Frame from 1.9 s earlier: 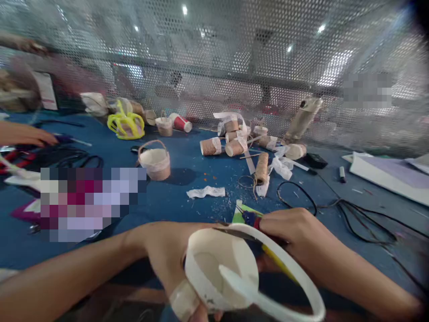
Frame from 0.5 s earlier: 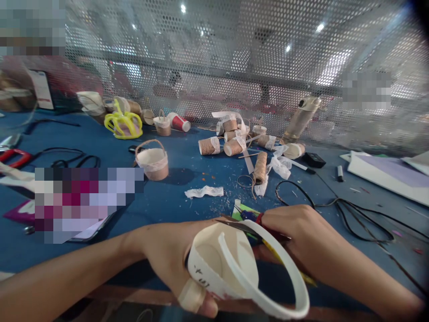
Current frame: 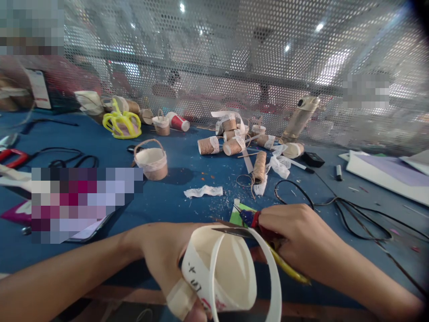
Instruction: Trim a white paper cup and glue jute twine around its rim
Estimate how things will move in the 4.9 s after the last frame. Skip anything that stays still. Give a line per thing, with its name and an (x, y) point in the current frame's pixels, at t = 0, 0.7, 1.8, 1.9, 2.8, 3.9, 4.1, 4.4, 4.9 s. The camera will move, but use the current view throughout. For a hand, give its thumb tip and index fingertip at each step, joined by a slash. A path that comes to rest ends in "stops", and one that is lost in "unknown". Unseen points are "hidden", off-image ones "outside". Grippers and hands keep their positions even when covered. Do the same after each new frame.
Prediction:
white paper cup: (220, 270) hidden (222, 271) (222, 271) (215, 202) (227, 203) (226, 208) (220, 197) (218, 199)
scissors with red and yellow handles: (267, 246) (261, 245) (256, 239) (256, 239) (286, 214) (286, 201) (286, 200) (296, 195) (271, 213)
right hand: (277, 241)/(277, 243) (274, 235)/(267, 242) (276, 238)/(264, 243) (277, 240)/(266, 243) (256, 215)/(274, 226) (248, 216)/(249, 210) (249, 218)/(252, 215) (266, 203)/(261, 205) (251, 220)/(267, 221)

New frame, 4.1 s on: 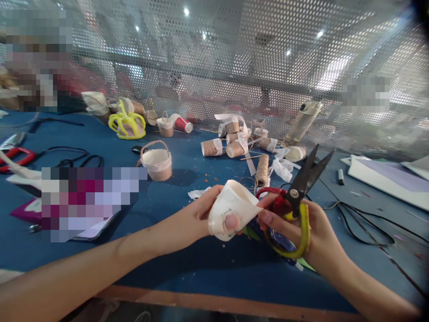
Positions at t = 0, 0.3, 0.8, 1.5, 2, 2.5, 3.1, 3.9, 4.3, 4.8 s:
white paper cup: (233, 209) (227, 199) (225, 200) (229, 213) (232, 221) (230, 216) (244, 271) (229, 199) (235, 210) (241, 229)
scissors with red and yellow handles: (293, 202) (303, 197) (277, 216) (268, 216) (270, 213) (274, 213) (277, 241) (254, 192) (252, 184) (286, 217)
left hand: (245, 221)/(244, 202) (245, 227)/(239, 197) (237, 229)/(228, 183) (230, 225)/(231, 188) (230, 239)/(226, 191) (230, 235)/(223, 185) outside/(264, 249) (247, 230)/(242, 199) (249, 249)/(243, 199) (244, 279)/(250, 218)
right hand: (256, 220)/(258, 216) (273, 205)/(268, 207) (257, 222)/(273, 223) (257, 222)/(271, 219) (263, 218)/(275, 219) (261, 218)/(278, 217) (281, 278)/(288, 308) (258, 221)/(259, 198) (260, 224)/(256, 204) (274, 212)/(287, 213)

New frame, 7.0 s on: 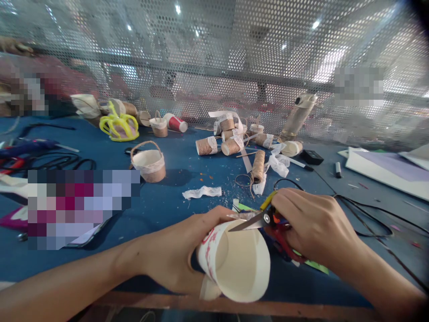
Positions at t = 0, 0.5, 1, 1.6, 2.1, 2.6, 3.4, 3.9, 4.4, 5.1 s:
white paper cup: (235, 259) (235, 270) (235, 278) (223, 207) (221, 202) (221, 203) (231, 225) (231, 228) (232, 233) (236, 226)
scissors with red and yellow handles: (271, 222) (270, 226) (272, 226) (274, 214) (273, 211) (266, 214) (267, 210) (269, 208) (270, 209) (273, 213)
left hand: outside/(248, 228) outside/(244, 243) outside/(248, 253) (234, 240)/(240, 213) (227, 222)/(235, 201) (227, 232)/(224, 181) (228, 241)/(232, 196) (226, 247)/(232, 199) (231, 254)/(240, 200) (228, 266)/(242, 204)
right hand: (287, 213)/(280, 221) (288, 214)/(280, 225) (278, 215)/(281, 230) (261, 209)/(279, 220) (260, 206)/(281, 219) (257, 214)/(271, 218) (268, 208)/(273, 214) (282, 204)/(281, 215) (279, 203)/(283, 216) (266, 208)/(278, 215)

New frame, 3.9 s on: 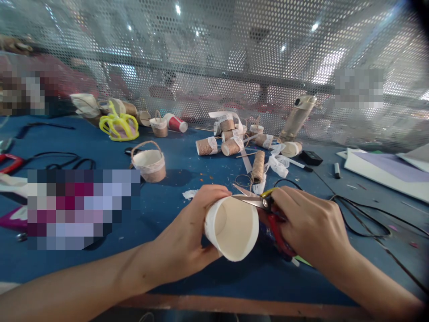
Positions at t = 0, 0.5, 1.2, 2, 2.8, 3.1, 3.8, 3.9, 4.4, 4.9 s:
white paper cup: (232, 228) (233, 233) (236, 226) (239, 242) (239, 258) (238, 264) (235, 280) (235, 279) (236, 282) (237, 286)
scissors with red and yellow handles: (269, 208) (270, 209) (274, 213) (269, 215) (270, 220) (270, 220) (267, 230) stops
left hand: (227, 247)/(233, 199) (231, 254)/(241, 200) (229, 266)/(243, 204) (234, 285)/(257, 211) (211, 310)/(260, 219) (207, 320)/(259, 229) outside/(250, 265) outside/(251, 262) outside/(253, 270) (218, 319)/(250, 288)
right hand: (282, 204)/(281, 215) (279, 203)/(283, 216) (267, 208)/(278, 215) (283, 210)/(276, 215) (285, 213)/(280, 223) (283, 212)/(278, 222) (287, 219)/(277, 229) (287, 219)/(276, 229) (283, 222)/(273, 228) (262, 224)/(270, 230)

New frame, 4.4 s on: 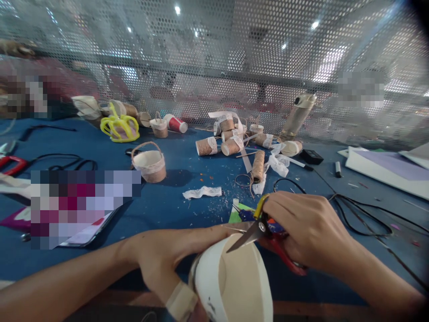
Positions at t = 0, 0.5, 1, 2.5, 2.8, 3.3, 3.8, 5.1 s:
white paper cup: (234, 281) (235, 284) (227, 248) (230, 244) (230, 249) (229, 262) (229, 272) (230, 280)
scissors with red and yellow handles: (267, 230) (265, 230) (265, 216) (263, 218) (262, 219) (263, 224) (261, 229) (260, 233)
left hand: outside/(251, 268) (215, 316)/(248, 286) (201, 260)/(250, 221) outside/(248, 244) outside/(249, 246) outside/(244, 257) outside/(237, 284) (211, 319)/(237, 292)
right hand: (281, 221)/(272, 228) (261, 223)/(269, 229) (271, 214)/(273, 223) (277, 215)/(270, 220) (281, 218)/(270, 222) (283, 221)/(272, 226) (282, 226)/(269, 227) (284, 229)/(270, 230)

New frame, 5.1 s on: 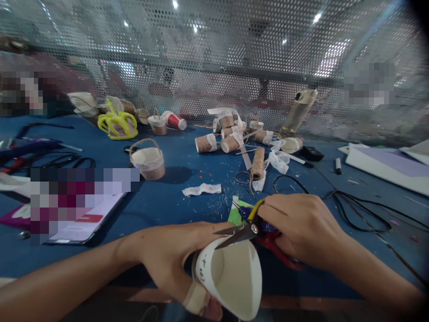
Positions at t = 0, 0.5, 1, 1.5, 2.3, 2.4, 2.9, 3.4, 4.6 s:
white paper cup: (229, 276) (229, 282) (229, 267) (223, 219) (196, 200) (223, 227) (227, 216) (217, 191) (233, 244)
scissors with red and yellow handles: (259, 230) (259, 233) (271, 222) (274, 204) (253, 176) (241, 173) (223, 169) stops
blue hot glue gun: (246, 213) (246, 213) (246, 213) (246, 213) (246, 213) (246, 213) (246, 213) (246, 213) (274, 215)
left hand: (211, 315)/(237, 288) outside/(238, 291) outside/(243, 276) (232, 242)/(241, 216) (197, 243)/(222, 197) (213, 290)/(235, 222) (226, 250)/(236, 203) (227, 198)/(228, 184) (225, 292)/(242, 238)
right hand: (284, 225)/(269, 227) (282, 226)/(267, 229) (262, 217)/(277, 228) (256, 204)/(282, 215) (252, 182)/(255, 183) (240, 178)/(243, 177) (245, 171)/(238, 176) (275, 208)/(268, 213) (295, 223)/(276, 212)

